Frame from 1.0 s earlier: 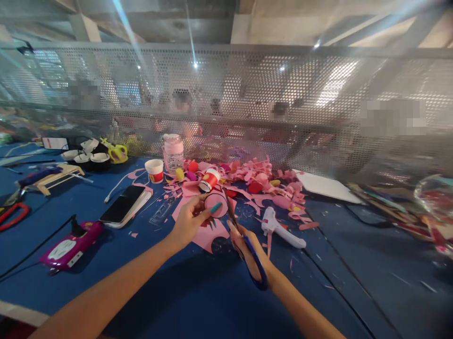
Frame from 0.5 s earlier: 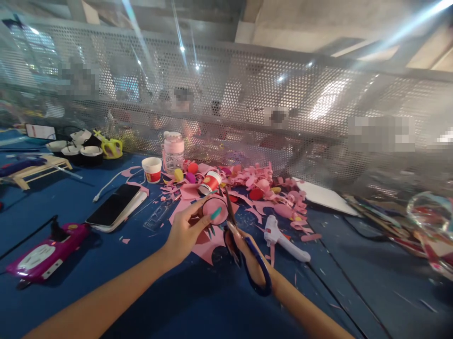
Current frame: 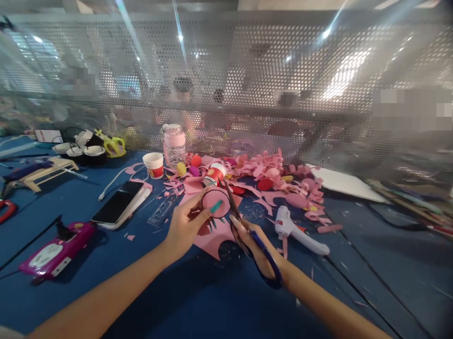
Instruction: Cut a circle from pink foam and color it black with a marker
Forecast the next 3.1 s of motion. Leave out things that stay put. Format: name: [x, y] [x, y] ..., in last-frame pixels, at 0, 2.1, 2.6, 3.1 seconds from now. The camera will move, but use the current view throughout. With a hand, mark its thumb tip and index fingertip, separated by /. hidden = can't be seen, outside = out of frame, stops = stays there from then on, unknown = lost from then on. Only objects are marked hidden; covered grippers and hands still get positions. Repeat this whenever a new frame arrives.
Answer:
pink foam circle with black outline: [216, 202] [227, 195] stops
large blue-handled scissors: [246, 232] [256, 227] stops
left hand: [214, 208]/[209, 189] [228, 200]/[228, 177] [228, 199]/[229, 180] [225, 197]/[228, 178]
right hand: [235, 228]/[233, 239] [246, 217]/[237, 228] unknown

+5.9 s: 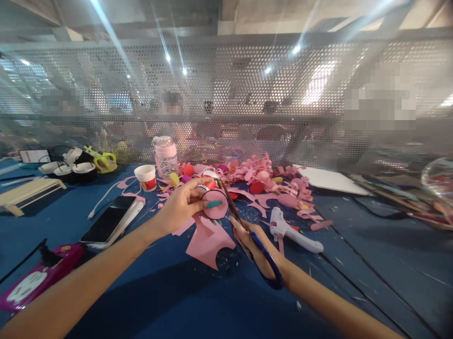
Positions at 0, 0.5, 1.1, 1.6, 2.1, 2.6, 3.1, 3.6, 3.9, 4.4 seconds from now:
pink foam circle with black outline: [215, 204] [214, 205] [212, 207] [210, 209] [206, 197] [210, 200] [209, 205] [211, 208] [211, 209] [207, 209]
left hand: [217, 203]/[214, 181] [215, 204]/[215, 181] [211, 205]/[215, 181] [209, 208]/[214, 182] [207, 194]/[210, 178] [213, 203]/[211, 180] [212, 206]/[213, 181] [211, 208]/[213, 182] stops

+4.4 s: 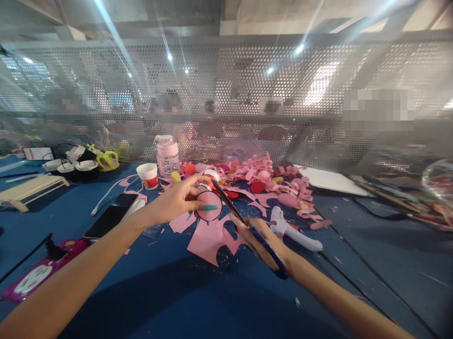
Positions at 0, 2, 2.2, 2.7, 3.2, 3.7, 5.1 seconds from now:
pink foam circle with black outline: [209, 206] [208, 209] [207, 204] [217, 202] [220, 213] [222, 215] [220, 207]
large blue-handled scissors: [247, 227] [247, 230] [246, 227] [253, 218] [245, 224] [248, 222] hidden
left hand: [210, 206]/[212, 181] [208, 208]/[216, 183] [209, 204]/[214, 176] [216, 198]/[217, 187] [220, 215]/[216, 196] [219, 220]/[220, 213] [210, 228]/[217, 208]
right hand: [230, 222]/[245, 238] [228, 226]/[247, 237] [232, 221]/[245, 237] [239, 211]/[236, 221] [229, 225]/[229, 222] [231, 222]/[233, 220] unknown

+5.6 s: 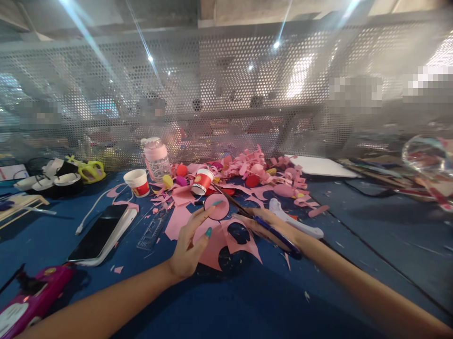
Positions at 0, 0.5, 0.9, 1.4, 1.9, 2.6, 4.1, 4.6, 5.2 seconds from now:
pink foam circle with black outline: [217, 207] [217, 207] [216, 207] [215, 207] [204, 201] [206, 200] [211, 201] [206, 193] [213, 199]
large blue-handled scissors: [255, 219] [255, 219] [255, 220] [255, 218] [248, 220] [241, 236] [243, 233] [247, 229] [246, 232]
left hand: [207, 231]/[213, 208] [207, 231]/[213, 208] [207, 231]/[212, 208] [207, 225]/[211, 208] [207, 211]/[199, 202] [208, 214]/[199, 202] [208, 216]/[207, 206] [200, 206]/[199, 197] [206, 210]/[206, 201]
right hand: [240, 208]/[248, 227] [236, 213]/[245, 230] [237, 219]/[249, 229] [236, 220]/[256, 230] [235, 220]/[248, 236] [230, 230]/[226, 241] [235, 231]/[224, 235] [237, 223]/[224, 230] [233, 223]/[235, 239]

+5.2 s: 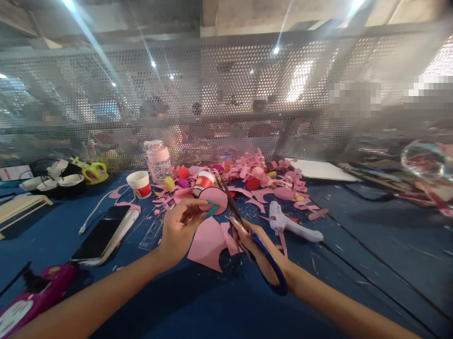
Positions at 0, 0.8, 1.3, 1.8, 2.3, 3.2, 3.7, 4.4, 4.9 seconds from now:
right hand: [234, 224]/[235, 240] [237, 228]/[225, 231] [237, 225]/[228, 236] [238, 223]/[227, 231] [240, 225]/[223, 219] [238, 219]/[236, 234] [233, 225]/[233, 241] stops

